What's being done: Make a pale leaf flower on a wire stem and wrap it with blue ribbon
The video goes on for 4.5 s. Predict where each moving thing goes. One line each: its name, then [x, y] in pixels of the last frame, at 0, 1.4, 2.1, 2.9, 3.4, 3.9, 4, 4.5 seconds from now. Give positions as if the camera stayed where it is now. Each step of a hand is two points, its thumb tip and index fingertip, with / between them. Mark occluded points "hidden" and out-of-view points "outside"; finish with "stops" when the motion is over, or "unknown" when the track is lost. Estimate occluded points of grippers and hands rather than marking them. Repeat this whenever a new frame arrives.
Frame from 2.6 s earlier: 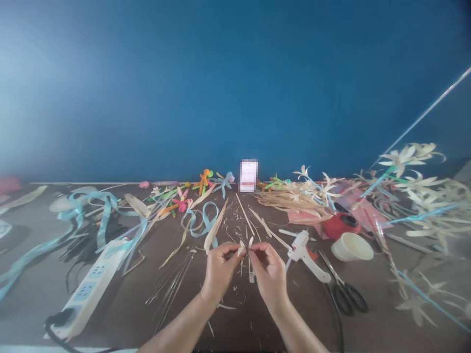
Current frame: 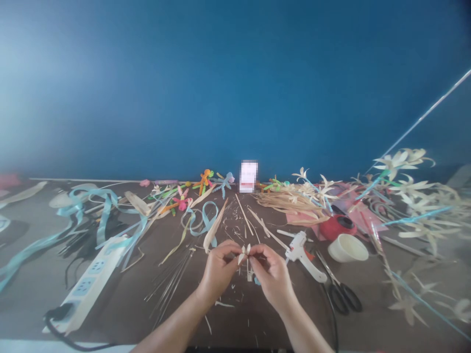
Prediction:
small pale leaf flower: [244, 252] [247, 258] [248, 249] [247, 254] [239, 225] [241, 226] stops
white hot glue gun: [300, 251] [300, 251] [300, 251] [300, 251] [300, 251] [298, 246] [301, 244] [281, 255]
left hand: [246, 255]/[246, 258] [241, 260]/[247, 264] [242, 252]/[245, 254] [245, 255]/[249, 258] [241, 229]/[242, 230] [245, 231]/[245, 235] [244, 231]/[244, 235] [243, 234]/[244, 239]
right hand: [253, 256]/[250, 255] [249, 249]/[253, 256] [248, 254]/[245, 267] [248, 243]/[252, 250] [300, 252]/[296, 251] [306, 258]/[307, 250] [308, 257]/[308, 249] [285, 270]/[277, 283]

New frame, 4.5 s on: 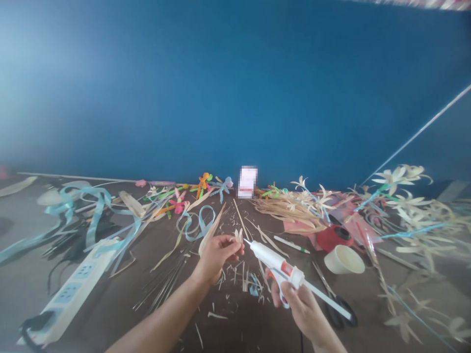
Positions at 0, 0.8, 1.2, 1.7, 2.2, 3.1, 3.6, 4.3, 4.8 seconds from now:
small pale leaf flower: [238, 237] [238, 240] [236, 242] [235, 242] [235, 243] [234, 240] [246, 244] [247, 251] [248, 259]
white hot glue gun: [280, 267] [278, 272] [268, 283] [271, 284] [272, 286] [283, 252] [292, 254] stops
left hand: [241, 242]/[242, 248] [239, 245]/[239, 249] [239, 248]/[238, 250] [237, 249]/[234, 253] [237, 251]/[235, 254] [236, 246]/[235, 247] [249, 252]/[246, 254] [249, 262]/[247, 252] [250, 269]/[250, 257]
right hand: [284, 283]/[274, 296] [278, 288]/[270, 274] [271, 295]/[268, 277] [274, 297]/[271, 279] [273, 300]/[272, 283] [290, 265]/[291, 257] [263, 252]/[259, 252] [250, 258]/[251, 261] [250, 265]/[251, 270]

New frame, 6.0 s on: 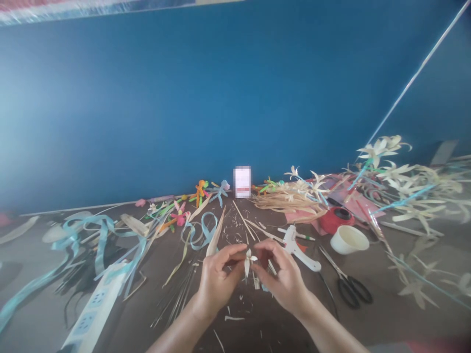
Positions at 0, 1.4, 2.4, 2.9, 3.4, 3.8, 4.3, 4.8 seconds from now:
small pale leaf flower: [249, 260] [244, 244] [246, 251] [222, 243] [210, 246] [213, 246] [216, 243] [222, 243]
left hand: [243, 262]/[247, 249] [244, 253]/[247, 248] [246, 257]/[249, 260] [227, 249]/[228, 249] [209, 250]/[209, 248] [216, 249]/[217, 249] [221, 246]/[223, 247] [225, 249]/[227, 249]
right hand: [256, 265]/[255, 253] [252, 253]/[249, 253] [255, 257]/[250, 260] [263, 259]/[256, 259] [270, 252]/[267, 255] [263, 250]/[259, 250] [243, 243]/[244, 247] [236, 252]/[236, 257]

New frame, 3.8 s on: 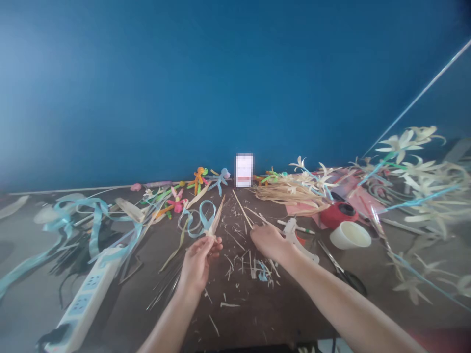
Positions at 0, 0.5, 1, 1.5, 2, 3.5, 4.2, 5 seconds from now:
small pale leaf flower: [210, 236] [213, 234] [220, 235] [221, 236] [221, 236] [226, 238] [222, 234] [221, 235]
left hand: [214, 240]/[214, 239] [218, 237]/[221, 238] [224, 240]/[225, 241] [225, 243]/[226, 243] [225, 243]/[226, 244] [230, 247]/[232, 247] [227, 242]/[228, 244] [227, 240]/[230, 241]
right hand: [261, 241]/[257, 241] [243, 235]/[243, 239] [235, 245]/[235, 250] [236, 246]/[236, 252] [235, 248]/[234, 254] [238, 248]/[238, 253] [245, 245]/[243, 239] [265, 211]/[262, 213]

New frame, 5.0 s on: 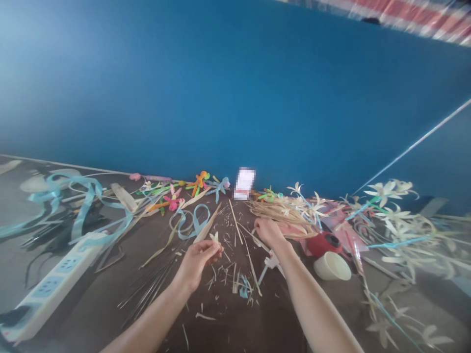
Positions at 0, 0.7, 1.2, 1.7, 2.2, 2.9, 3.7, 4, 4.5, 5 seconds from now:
small pale leaf flower: [215, 240] [227, 246] [225, 247] [226, 247] [225, 248] [226, 247] [229, 248] [230, 248] [227, 248] [230, 250]
left hand: [220, 246]/[222, 248] [231, 252]/[232, 254] [228, 254]/[229, 256] [229, 256]/[230, 259] [227, 254]/[231, 255] [229, 256]/[231, 254] [234, 256]/[236, 256] [235, 258]/[237, 259] [231, 256]/[232, 257] [233, 258]/[235, 264]
right hand: [259, 226]/[256, 228] [239, 249]/[240, 248] [233, 259]/[230, 257] [236, 255]/[233, 257] [233, 261]/[228, 256] [235, 261]/[231, 257] [240, 257]/[237, 257] [240, 258]/[237, 258] [236, 259]/[233, 258] [239, 252]/[237, 254]

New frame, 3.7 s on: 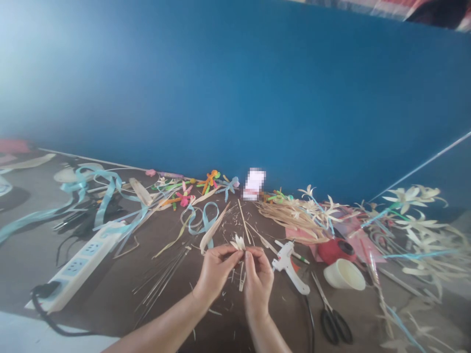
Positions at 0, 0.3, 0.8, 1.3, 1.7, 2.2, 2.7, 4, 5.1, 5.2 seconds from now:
left hand: [243, 252]/[245, 253] [244, 254]/[246, 255] [240, 251]/[240, 253] [242, 254]/[244, 260] [244, 253]/[245, 260] [244, 254]/[246, 256] [245, 253]/[246, 257] [246, 252]/[247, 256] [242, 241]/[241, 244] [242, 241]/[241, 245]
right hand: [249, 254]/[246, 253] [249, 254]/[246, 255] [245, 256]/[242, 254] [248, 249]/[246, 251] [248, 248]/[246, 251] [252, 247]/[251, 252] [253, 246]/[253, 249] [252, 245]/[249, 251] [292, 268]/[298, 258] [292, 271]/[296, 264]

